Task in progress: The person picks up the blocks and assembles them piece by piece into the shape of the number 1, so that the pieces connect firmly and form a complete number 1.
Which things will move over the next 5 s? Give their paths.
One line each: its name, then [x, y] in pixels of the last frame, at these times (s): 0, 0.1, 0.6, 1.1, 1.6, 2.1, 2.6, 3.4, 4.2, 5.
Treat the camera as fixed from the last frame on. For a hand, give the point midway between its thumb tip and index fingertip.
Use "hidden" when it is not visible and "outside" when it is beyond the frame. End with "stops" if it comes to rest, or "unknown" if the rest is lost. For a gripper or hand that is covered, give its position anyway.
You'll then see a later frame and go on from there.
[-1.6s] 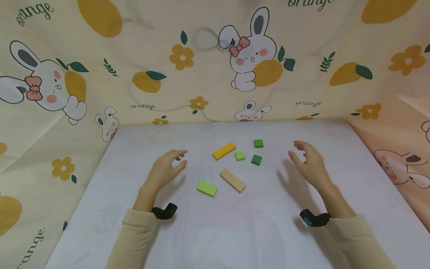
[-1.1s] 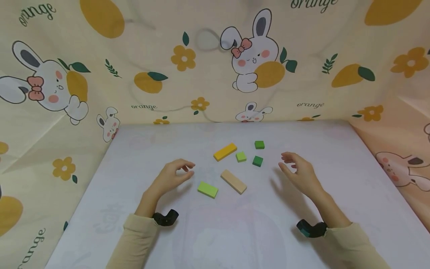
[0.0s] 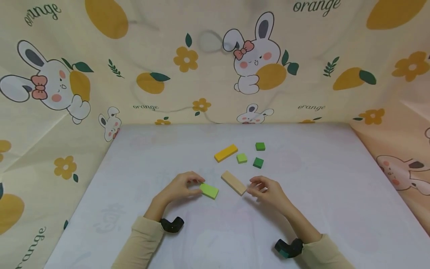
long natural wood block: [234, 183] [234, 183] [235, 184] [235, 183] [235, 183] [235, 182] [235, 182] [236, 187] [238, 195] [237, 202]
right hand: [253, 186] [251, 188] [248, 191] [246, 191] [246, 190] [248, 189] [248, 188] [251, 191] [253, 198] [252, 205]

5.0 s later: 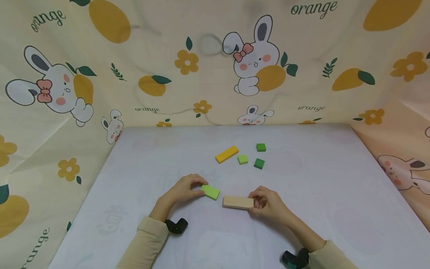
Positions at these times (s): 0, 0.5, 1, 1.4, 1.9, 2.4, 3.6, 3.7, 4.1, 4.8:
light green rectangular block: [210, 192] [210, 192] [210, 192] [210, 192] [210, 192] [210, 192] [210, 190] [212, 189] [216, 189] [224, 188]
left hand: [210, 189] [210, 189] [210, 189] [210, 189] [210, 190] [210, 190] [212, 189] [213, 188] [217, 187] [226, 185]

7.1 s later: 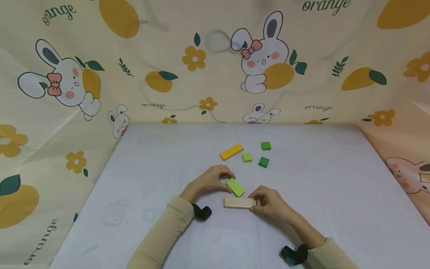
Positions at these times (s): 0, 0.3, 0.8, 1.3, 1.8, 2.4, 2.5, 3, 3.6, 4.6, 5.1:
left hand: [237, 185] [237, 184] [237, 184] [238, 184] [238, 183] [239, 184] [240, 184] [242, 185] [242, 185] [241, 195] [240, 195]
right hand: [254, 204] [254, 204] [254, 204] [254, 204] [254, 204] [254, 203] [254, 203] [254, 203] [254, 203] [252, 189] [248, 159]

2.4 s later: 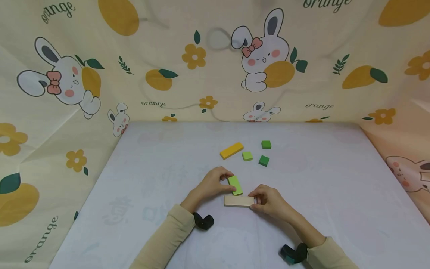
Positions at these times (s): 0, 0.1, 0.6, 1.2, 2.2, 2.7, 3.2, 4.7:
left hand: [239, 183] [240, 183] [242, 183] [242, 183] [241, 194] stops
right hand: [254, 202] [254, 202] [254, 201] [254, 201] [253, 188] [248, 158] [243, 149] [240, 152]

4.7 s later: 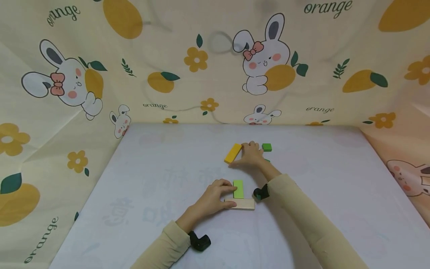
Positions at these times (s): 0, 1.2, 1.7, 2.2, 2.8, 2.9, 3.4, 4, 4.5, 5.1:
long yellow block: [233, 153] [238, 151] [239, 155] [238, 163] [238, 166] stops
right hand: [240, 154] [244, 151] [245, 155] [245, 162] [244, 165] stops

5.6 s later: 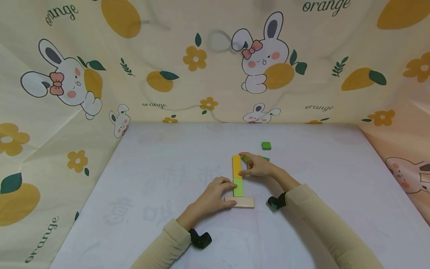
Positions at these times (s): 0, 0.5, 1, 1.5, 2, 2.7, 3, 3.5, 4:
small dark green square block: hidden hidden [263, 161] [264, 162] [265, 161] [259, 153] [253, 151] [248, 150] [242, 149]
right hand: [243, 163] [249, 162] [265, 161] [270, 162] [270, 162] [264, 154] [259, 152] [254, 150] [248, 150]

